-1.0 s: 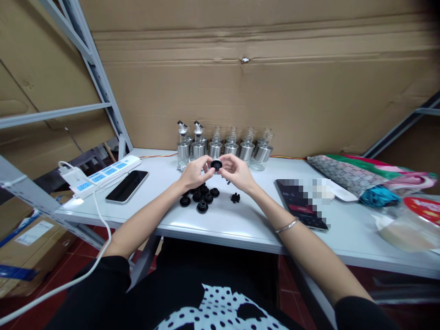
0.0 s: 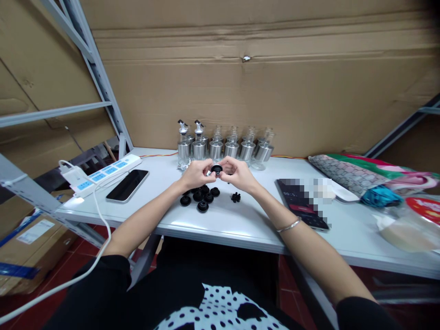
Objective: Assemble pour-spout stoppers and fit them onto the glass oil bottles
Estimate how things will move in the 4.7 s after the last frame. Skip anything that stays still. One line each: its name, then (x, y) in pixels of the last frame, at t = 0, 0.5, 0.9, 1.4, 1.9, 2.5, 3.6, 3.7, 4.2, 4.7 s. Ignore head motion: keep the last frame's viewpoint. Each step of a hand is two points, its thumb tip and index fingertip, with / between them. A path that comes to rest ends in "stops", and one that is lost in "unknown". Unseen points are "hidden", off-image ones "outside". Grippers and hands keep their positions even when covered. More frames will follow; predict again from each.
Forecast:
silver pour spout with black stopper: (217, 169) (219, 162) (215, 164) (205, 156) (205, 162) (207, 166) (211, 170) (211, 170) (214, 170) (215, 170)
small black spout lever: hidden hidden hidden hidden hidden (227, 175) (217, 162) stops
left hand: (213, 174)/(207, 174) (218, 170)/(216, 163) (217, 169)/(221, 165) (207, 155)/(203, 154) (208, 159)/(207, 156) (211, 162)/(210, 158) (216, 163)/(214, 159) (216, 162)/(214, 159) (218, 164)/(212, 163) (217, 165)/(210, 164)
right hand: (218, 176)/(218, 170) (221, 170)/(221, 164) (226, 163)/(219, 162) (235, 174)/(234, 174) (228, 174)/(225, 178) (227, 176)/(226, 179) (219, 169)/(223, 170) (219, 169)/(222, 170) (211, 175)/(216, 165) (211, 177)/(215, 167)

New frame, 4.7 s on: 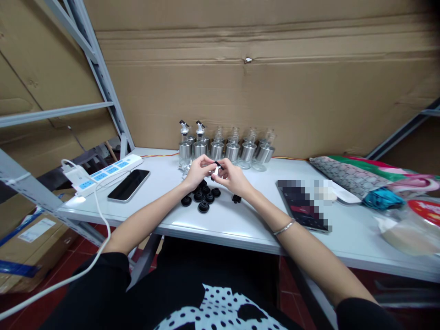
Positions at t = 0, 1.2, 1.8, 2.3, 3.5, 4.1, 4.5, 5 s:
silver pour spout with black stopper: (216, 171) (222, 168) (224, 168) (226, 170) stops
left hand: (219, 166)/(211, 165) (220, 164)/(216, 165) (220, 166)/(218, 163) (221, 170)/(219, 169) (223, 172)/(224, 166) (222, 167)/(223, 164) (222, 169)/(224, 165) (222, 172)/(226, 168)
right hand: (212, 177)/(216, 168) (220, 167)/(220, 161) (215, 171)/(225, 160) (214, 173)/(226, 161) (215, 175)/(228, 164) (217, 172)/(229, 160) (218, 173)/(228, 160) (219, 174)/(229, 166)

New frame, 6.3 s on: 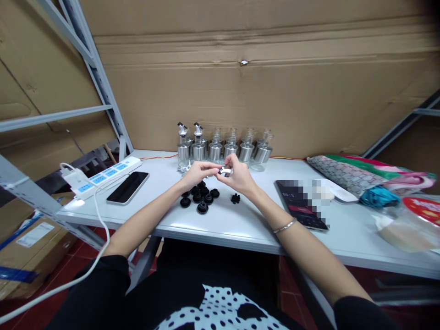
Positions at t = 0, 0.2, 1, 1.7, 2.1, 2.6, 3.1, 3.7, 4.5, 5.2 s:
silver pour spout with black stopper: (225, 171) (226, 172) (227, 168) (237, 163) (242, 162) (259, 153) (254, 159) (244, 173) (240, 122) (218, 128)
small black spout lever: hidden hidden hidden hidden hidden hidden hidden hidden (247, 113) (221, 124)
glass oil bottle with steel sleeve: (214, 151) (214, 151) (214, 151) (216, 152) (216, 151) (232, 179) (237, 202) (234, 203) (232, 158) (217, 151)
left hand: (220, 171)/(223, 166) (220, 171)/(223, 167) (216, 168)/(221, 165) (219, 139)/(218, 128) (221, 134)/(221, 132) (234, 149)/(230, 148) (242, 194)/(231, 178) (241, 198)/(228, 179) (234, 146)/(232, 126) (217, 136)/(217, 126)
right hand: (217, 174)/(226, 165) (218, 174)/(227, 167) (217, 169)/(231, 163) (225, 165)/(235, 157) (225, 160)/(229, 158) (238, 149)/(250, 150) (252, 138)/(244, 141) (239, 160)/(234, 163) (257, 129)/(241, 138) (238, 147)/(236, 150)

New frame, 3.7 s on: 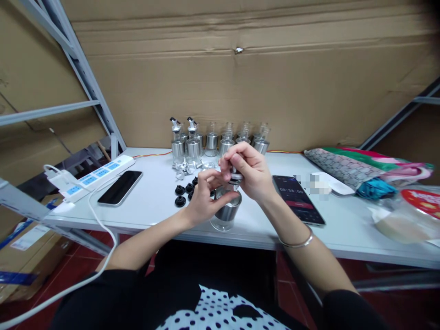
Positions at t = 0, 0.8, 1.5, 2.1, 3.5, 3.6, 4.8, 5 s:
silver pour spout with black stopper: (235, 174) (231, 115) (212, 122) stops
small black spout lever: hidden (239, 105) (215, 118) stops
glass oil bottle with steel sleeve: (227, 206) (223, 156) (212, 147) stops
silver pour spout: hidden hidden hidden hidden (211, 167) (209, 167) (221, 161) (220, 165)
left hand: (236, 197)/(222, 178) (228, 142)/(225, 120) (212, 131)/(211, 120) (204, 152)/(212, 143) (212, 166)/(213, 166) (210, 166)/(210, 166) (222, 172)/(220, 158) (224, 179)/(216, 165)
right hand: (232, 158)/(227, 160) (252, 123)/(236, 133) (233, 142)/(231, 145) (233, 146)/(232, 147) (226, 154)/(223, 155) (226, 154)/(223, 156) (224, 154)/(226, 158) (220, 158)/(222, 162)

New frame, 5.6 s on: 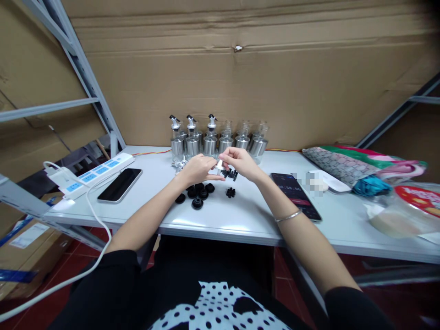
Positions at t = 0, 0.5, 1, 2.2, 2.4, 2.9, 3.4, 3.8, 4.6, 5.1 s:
silver pour spout: (219, 165) (219, 164) (219, 164) (219, 164) (219, 164) (219, 164) (219, 164) (219, 161) (221, 157) (224, 156)
tiny black spout cap: hidden hidden (231, 189) (225, 173) (223, 164) (224, 157) (224, 158) (225, 153) (224, 149) hidden
left hand: (225, 179)/(213, 170) (224, 177)/(209, 172) (224, 178)/(209, 173) (224, 178)/(208, 173) (225, 178)/(208, 172) (224, 176)/(208, 171) (225, 178)/(210, 172) (225, 173)/(212, 168) (221, 174)/(211, 168) (216, 180)/(207, 182)
right hand: (217, 155)/(225, 161) (220, 154)/(228, 163) (230, 189)/(234, 187) (225, 180)/(227, 181) (221, 167)/(222, 168) (225, 155)/(223, 156) (224, 154)/(227, 158) (222, 145)/(218, 158) (221, 150)/(221, 153) (223, 147)/(225, 151)

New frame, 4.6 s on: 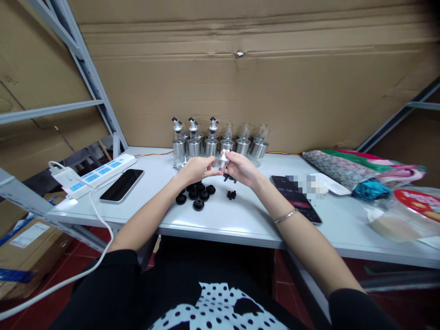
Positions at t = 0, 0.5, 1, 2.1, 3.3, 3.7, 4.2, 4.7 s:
silver pour spout: (223, 159) (225, 158) (224, 160) (230, 150) (226, 154) (223, 157) stops
round black stopper: (210, 190) (211, 188) (210, 176) (224, 161) (223, 159) (220, 162) stops
left hand: (222, 175)/(212, 170) (217, 182)/(208, 184) (212, 165)/(207, 172) (219, 164)/(223, 161) (219, 166)/(220, 161) (215, 168)/(224, 157) stops
right hand: (223, 152)/(222, 155) (225, 149)/(227, 153) (223, 153)/(224, 156) (232, 143)/(231, 147) (226, 149)/(227, 151) (222, 151)/(223, 153) stops

